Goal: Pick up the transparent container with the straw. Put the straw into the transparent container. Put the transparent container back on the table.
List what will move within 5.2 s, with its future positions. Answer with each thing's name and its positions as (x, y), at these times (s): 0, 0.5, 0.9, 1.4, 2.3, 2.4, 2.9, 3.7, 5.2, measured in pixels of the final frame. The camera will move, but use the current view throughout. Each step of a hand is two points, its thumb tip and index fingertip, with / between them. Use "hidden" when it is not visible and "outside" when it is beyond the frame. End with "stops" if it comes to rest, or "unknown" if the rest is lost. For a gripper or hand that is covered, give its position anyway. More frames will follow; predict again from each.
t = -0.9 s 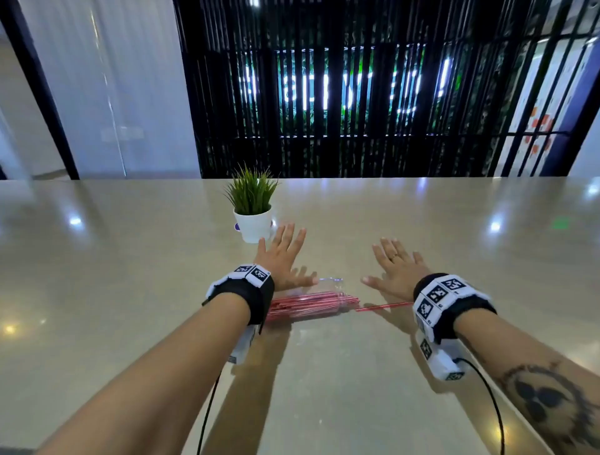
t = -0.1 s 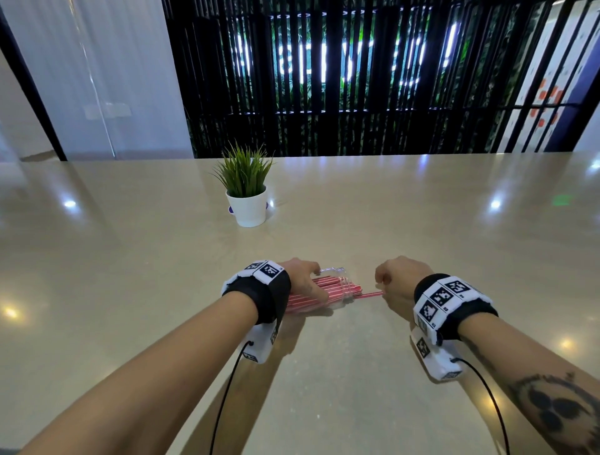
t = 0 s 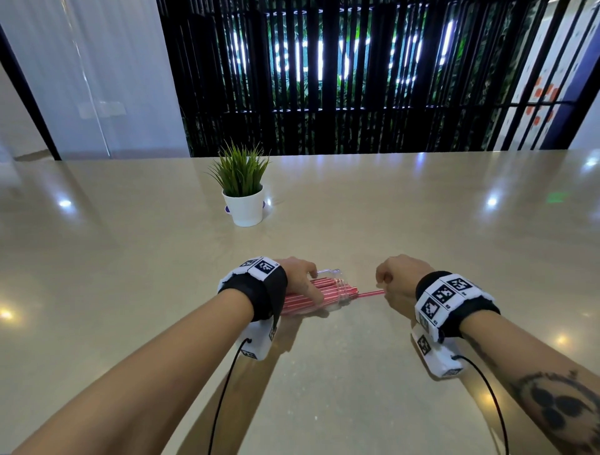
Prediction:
transparent container of red straws: (306, 296) (308, 267) (314, 261) (320, 260) (318, 259) (316, 258) (316, 256) (316, 256) (282, 181)
single red straw: (376, 293) (371, 294) (371, 293) (379, 286) (317, 168) (317, 172) (318, 183) hidden hidden
left hand: (321, 302)/(315, 279) (330, 256)/(312, 238) (330, 233)/(307, 217) (329, 227)/(309, 221) (328, 226)/(312, 218) (327, 225)/(309, 217) (327, 222)/(309, 214) (329, 222)/(310, 213) (284, 193)/(274, 173)
right hand: (391, 288)/(379, 286) (382, 288)/(375, 283) (392, 290)/(382, 296) (383, 281)/(376, 283) (324, 165)/(313, 163) (326, 167)/(315, 166) (323, 182)/(314, 187) (327, 182)/(322, 178) (282, 200)/(291, 173)

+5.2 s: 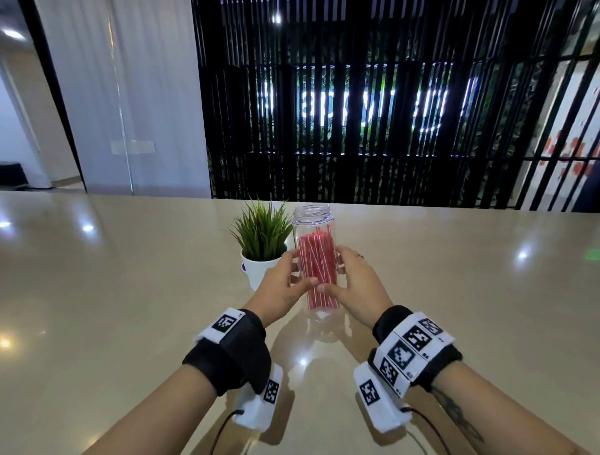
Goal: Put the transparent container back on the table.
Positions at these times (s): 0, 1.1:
transparent container of red straws: (317, 261) (337, 277)
left hand: (319, 275)/(306, 246) (332, 295)/(322, 269)
right hand: (315, 284)/(327, 248) (339, 301)/(355, 266)

